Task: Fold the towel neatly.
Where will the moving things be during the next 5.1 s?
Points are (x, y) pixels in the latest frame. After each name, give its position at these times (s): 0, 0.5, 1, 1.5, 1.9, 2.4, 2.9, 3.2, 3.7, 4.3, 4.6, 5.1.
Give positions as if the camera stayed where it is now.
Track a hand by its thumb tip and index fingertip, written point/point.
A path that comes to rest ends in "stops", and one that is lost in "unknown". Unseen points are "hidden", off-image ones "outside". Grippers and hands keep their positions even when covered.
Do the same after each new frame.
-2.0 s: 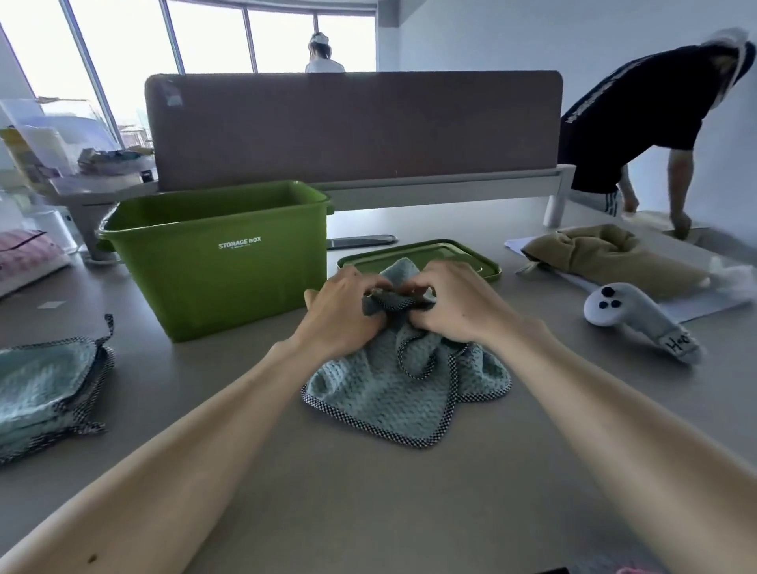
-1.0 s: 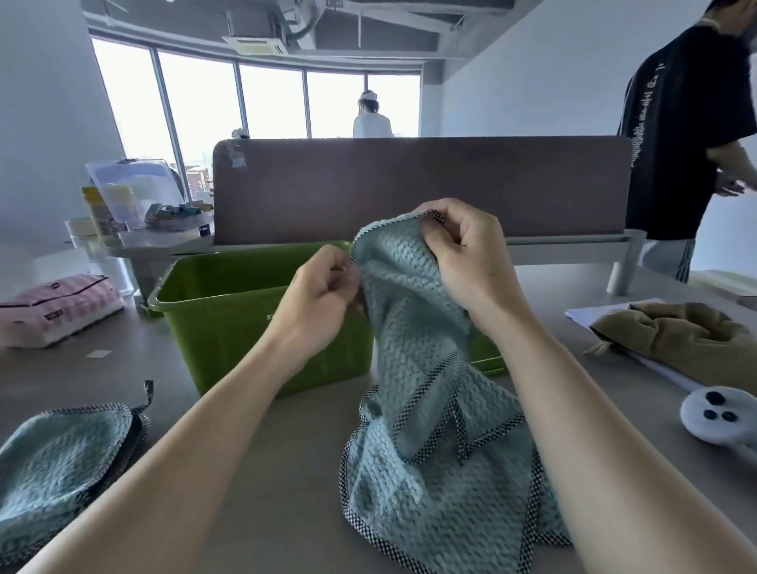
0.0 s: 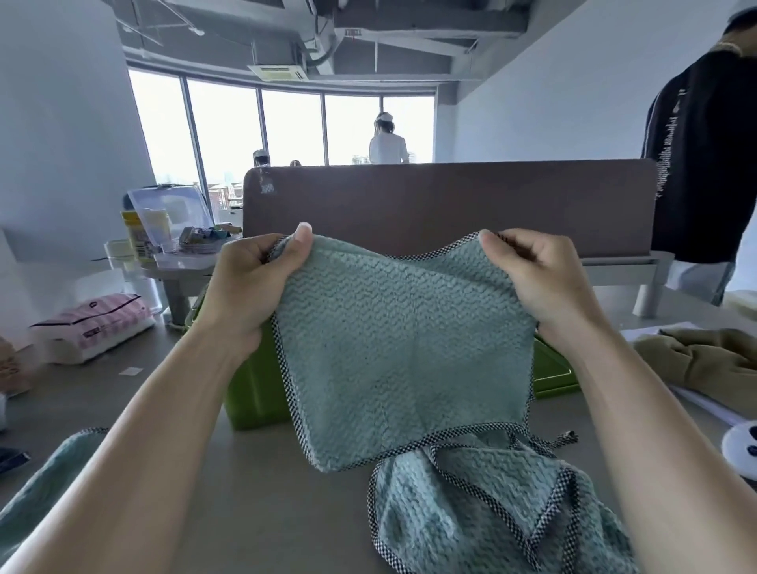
teal towel with checkered trim: (405, 349) (398, 335) (408, 367) (412, 364) (406, 366) (395, 362) (394, 350) (392, 345) (376, 331) (381, 313) (383, 309) (396, 306)
left hand: (315, 220)/(306, 266) (334, 231)/(316, 231) (391, 253)/(404, 240) (381, 249)/(409, 246) (386, 261)/(379, 232) (362, 245)/(370, 245) (359, 239)/(368, 236) (357, 230)/(367, 229) (309, 205)/(314, 194) (297, 207)/(299, 194) (292, 213)/(290, 196) (292, 218)/(289, 234)
right hand: (477, 225)/(477, 256) (457, 217)/(456, 223) (411, 244)/(396, 247) (410, 245)/(388, 255) (396, 262)/(371, 257) (386, 283)/(383, 261) (388, 287)/(408, 273) (392, 288)/(401, 282) (407, 303)/(416, 321) (440, 308)/(441, 303) (452, 291)/(458, 274) (473, 261)/(466, 271)

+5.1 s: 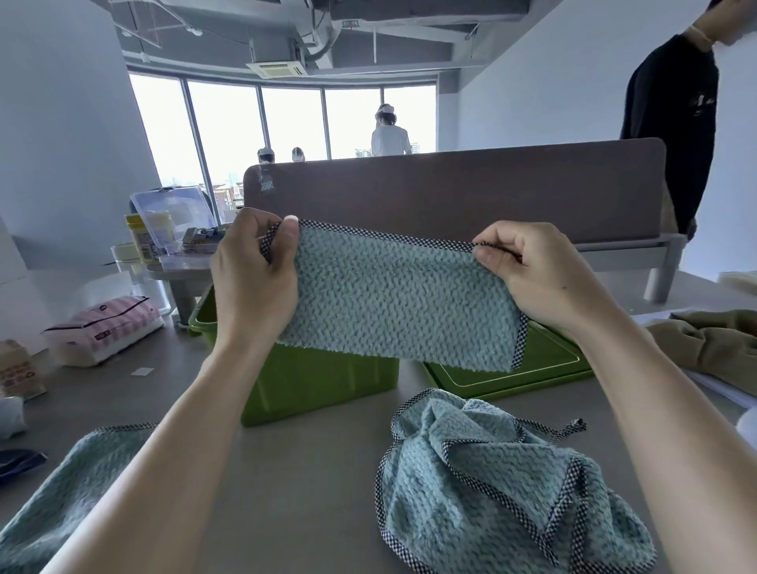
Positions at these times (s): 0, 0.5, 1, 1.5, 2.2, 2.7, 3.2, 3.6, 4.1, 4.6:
teal towel with checkered trim: (396, 298) (348, 334) (255, 533) (200, 560) (289, 541) (313, 553) (328, 547) (328, 533) (318, 526) (313, 523)
left hand: (288, 214)/(286, 230) (222, 258)/(228, 254) (154, 506)/(165, 489) outside/(158, 496) (231, 473)/(262, 422) (365, 525)/(359, 436) (335, 559)/(335, 517) outside/(329, 492) (282, 531)/(258, 476) (297, 547)/(305, 512)
right hand: (473, 250)/(466, 261) (424, 277)/(416, 288) (309, 461)/(313, 444) outside/(242, 498) (354, 566)/(361, 514) (372, 560)/(375, 530) (351, 506)/(364, 502) (376, 548)/(407, 564) (370, 545)/(351, 478) (364, 548)/(356, 480)

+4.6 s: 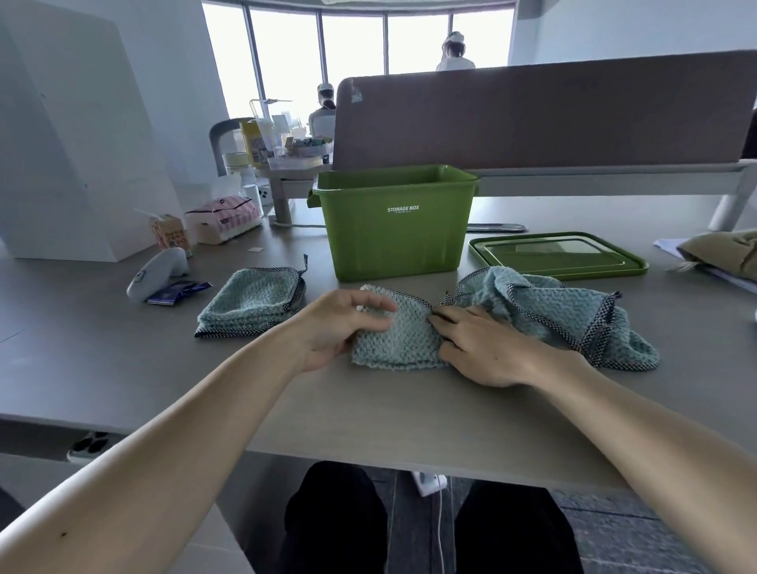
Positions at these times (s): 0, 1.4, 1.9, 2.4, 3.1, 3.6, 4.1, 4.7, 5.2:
teal towel with checkered trim: (399, 331) (251, 277) (257, 283) (263, 296) (264, 290) stops
teal towel with checkered trim: (554, 315) (554, 315) (554, 315) (554, 315) (554, 315) (530, 346) (570, 335) (585, 306) (590, 288)
left hand: (394, 329)/(400, 311) (224, 298)/(239, 257) (244, 274)/(260, 250) (250, 292)/(241, 276) (416, 285)/(411, 277) (543, 282)/(533, 258) (621, 322)/(609, 265) (685, 244)/(652, 241) (659, 194)/(609, 183)
right hand: (436, 341)/(429, 311) (275, 289)/(283, 265) (259, 281)/(278, 249) (264, 297)/(287, 275) (443, 280)/(435, 284) (573, 301)/(580, 285) (656, 288)/(662, 287) (708, 286)/(715, 270) (701, 183)/(662, 196)

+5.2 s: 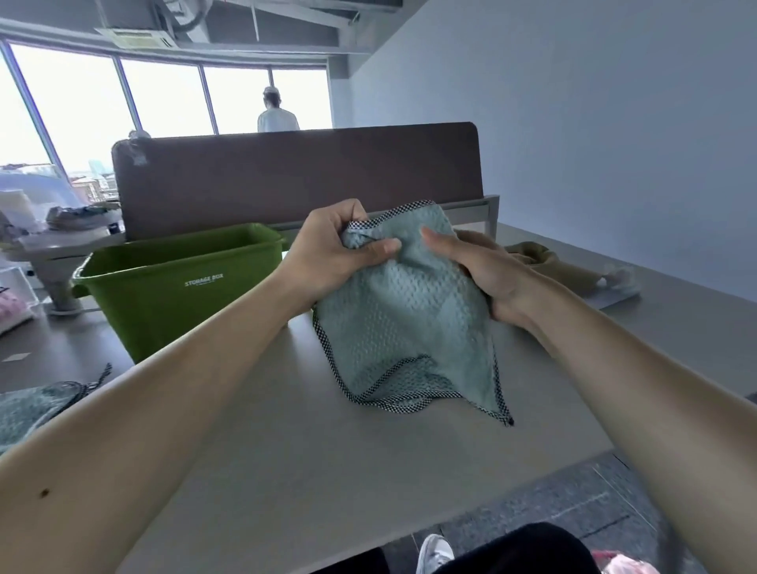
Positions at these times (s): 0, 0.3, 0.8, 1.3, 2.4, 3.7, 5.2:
teal towel with checkered trim: (408, 314) (371, 306) (291, 316) (236, 329) (263, 432) (284, 461) (293, 413)
left hand: (400, 248)/(364, 243) (324, 245)/(314, 267) (134, 246)/(149, 274) (42, 335)/(53, 329) (88, 467)/(68, 510) (168, 439)/(140, 443) (203, 325)/(205, 321)
right hand: (416, 241)/(403, 249) (386, 223)/(383, 231) (291, 215)/(285, 231) (256, 296)/(280, 302) (262, 412)/(288, 424) (219, 423)/(227, 394) (258, 340)/(274, 314)

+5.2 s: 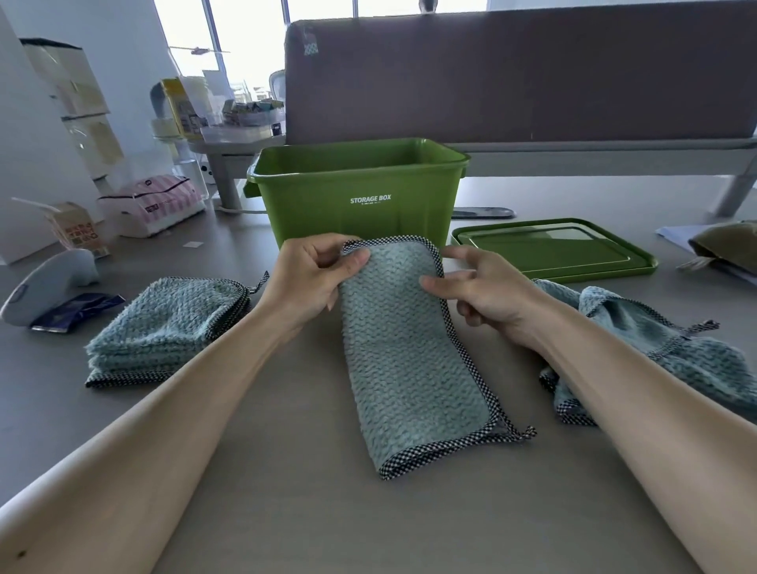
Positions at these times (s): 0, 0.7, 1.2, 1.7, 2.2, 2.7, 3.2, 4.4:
teal towel with checkered trim: (408, 355) (413, 358) (424, 375) (426, 378) (420, 380) (410, 380) (397, 342) (194, 291)
left hand: (367, 253)/(368, 248) (386, 320)/(383, 299) (395, 412)/(397, 385) (415, 385)/(399, 363) (415, 436)/(389, 326) (411, 354)/(372, 344) (366, 324)/(386, 324) (126, 313)/(134, 270)
right hand: (422, 284)/(436, 254) (448, 322)/(450, 324) (468, 385)/(448, 369) (450, 389)/(459, 390) (449, 416)/(409, 331) (447, 426)/(413, 327) (419, 336)/(433, 240) (178, 316)/(206, 268)

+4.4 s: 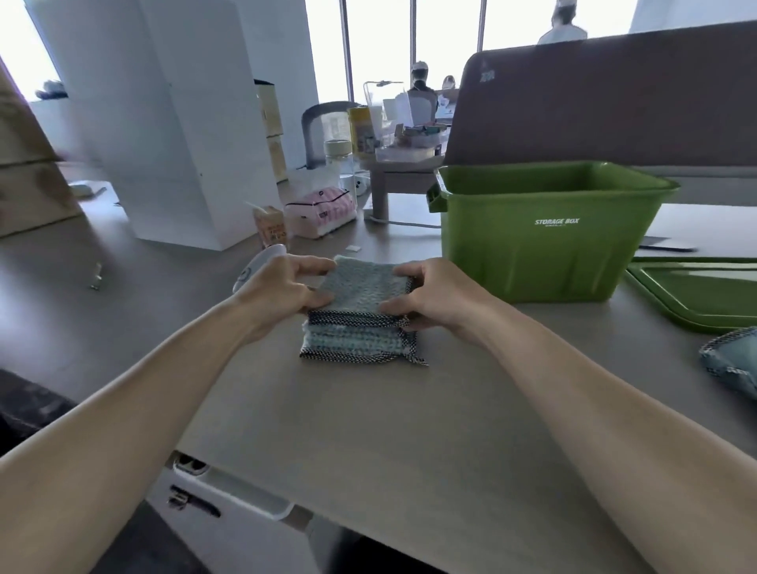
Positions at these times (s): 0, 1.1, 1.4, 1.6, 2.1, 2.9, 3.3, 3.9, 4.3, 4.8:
teal towel with checkered trim: (358, 290) (345, 298) stops
teal towel with checkered trim: outside outside outside outside outside outside (617, 397) (635, 417) (637, 448) (639, 392)
left hand: (331, 302)/(336, 267) (528, 293)/(526, 300) (698, 333)/(673, 338) outside/(692, 331) (696, 316)/(689, 315) (629, 245)/(659, 244) (555, 283)/(564, 291) (590, 342)/(581, 344) (585, 346)/(590, 360) (530, 274)/(529, 275)
right hand: (377, 311)/(391, 272) (551, 293)/(561, 312) outside outside outside (732, 318)/(717, 249) (670, 388)/(645, 321) (652, 333)/(652, 331) (602, 372)/(591, 372) (705, 295)/(707, 298)

